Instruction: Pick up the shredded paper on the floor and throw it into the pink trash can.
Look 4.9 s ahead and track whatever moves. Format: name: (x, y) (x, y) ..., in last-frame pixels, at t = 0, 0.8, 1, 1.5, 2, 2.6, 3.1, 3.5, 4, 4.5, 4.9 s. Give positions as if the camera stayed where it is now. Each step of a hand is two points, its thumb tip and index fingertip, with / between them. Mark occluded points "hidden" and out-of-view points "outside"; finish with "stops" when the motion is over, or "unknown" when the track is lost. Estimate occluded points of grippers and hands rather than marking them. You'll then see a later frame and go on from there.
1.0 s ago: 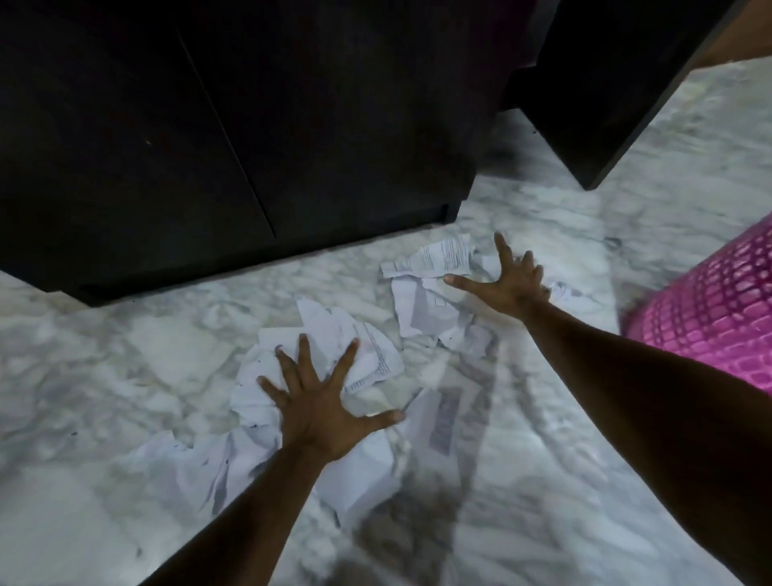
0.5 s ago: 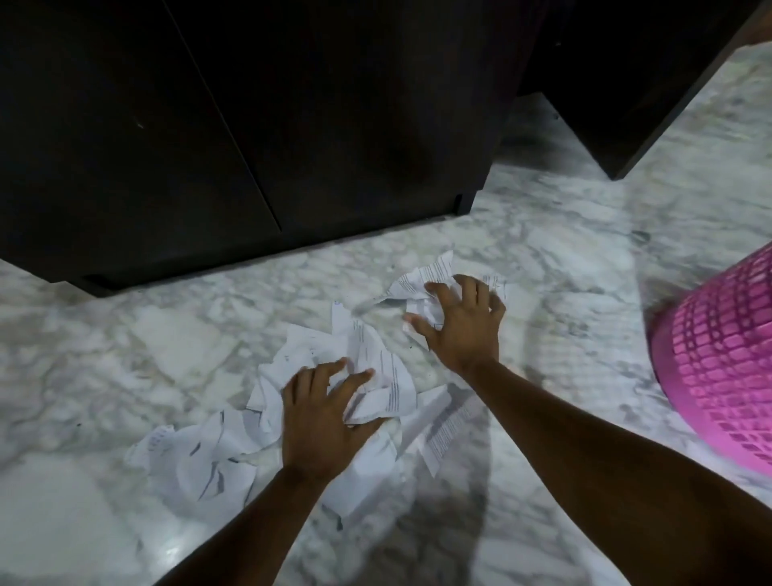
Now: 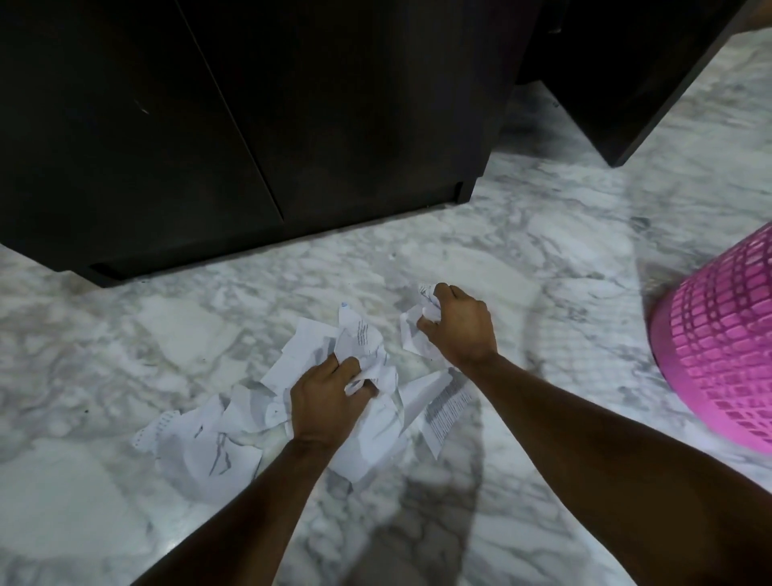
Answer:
bunch of torn white paper: (359, 360) outside outside outside hidden hidden hidden hidden hidden hidden hidden
bunch of torn printed paper: (421, 319) outside hidden outside hidden hidden hidden hidden hidden hidden hidden
small bunch of white paper scraps: (203, 447) (203, 447) (203, 447) (203, 447) (203, 447) (203, 447) (188, 408) (210, 397) (236, 380) (261, 359) (274, 363)
bunch of large white paper scraps: (380, 441) (380, 441) (380, 441) (380, 441) (380, 441) (380, 441) (359, 437) (360, 419) (357, 371) (359, 369) (346, 394)
left hand: (368, 377)/(357, 378) outside outside outside outside (319, 423)/(257, 361) (335, 388)/(315, 356) (305, 377)/(295, 389) (313, 366)/(295, 394) (315, 359)/(298, 377) (315, 373)/(305, 378)
right hand: (426, 318)/(439, 305) outside unknown

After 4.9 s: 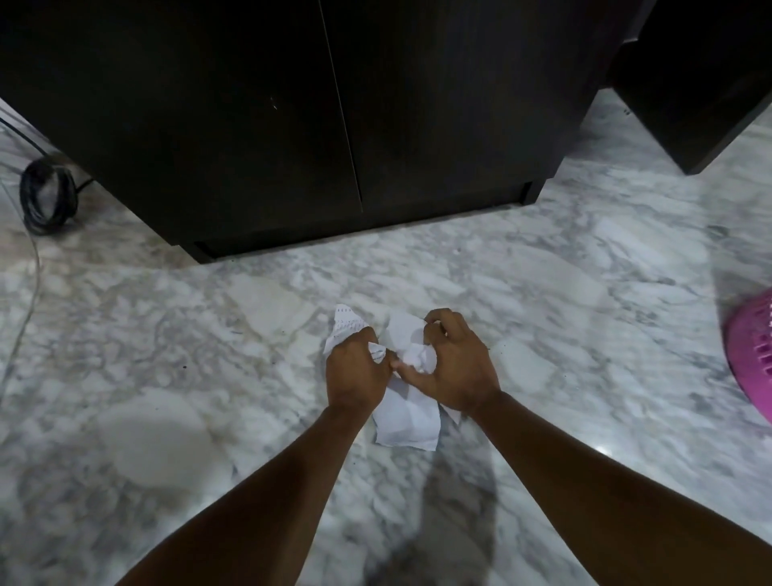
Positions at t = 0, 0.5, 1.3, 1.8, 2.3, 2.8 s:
small bunch of white paper scraps: (356, 336) (355, 332) (516, 196) hidden outside outside
bunch of large white paper scraps: (413, 375) (410, 372) (647, 279) hidden hidden hidden
left hand: (384, 353)/(376, 356) (375, 338)/(365, 349) (542, 217)/(528, 231) unknown
right hand: (397, 364)/(428, 343) (422, 361)/(430, 344) (659, 251)/(726, 225) unknown

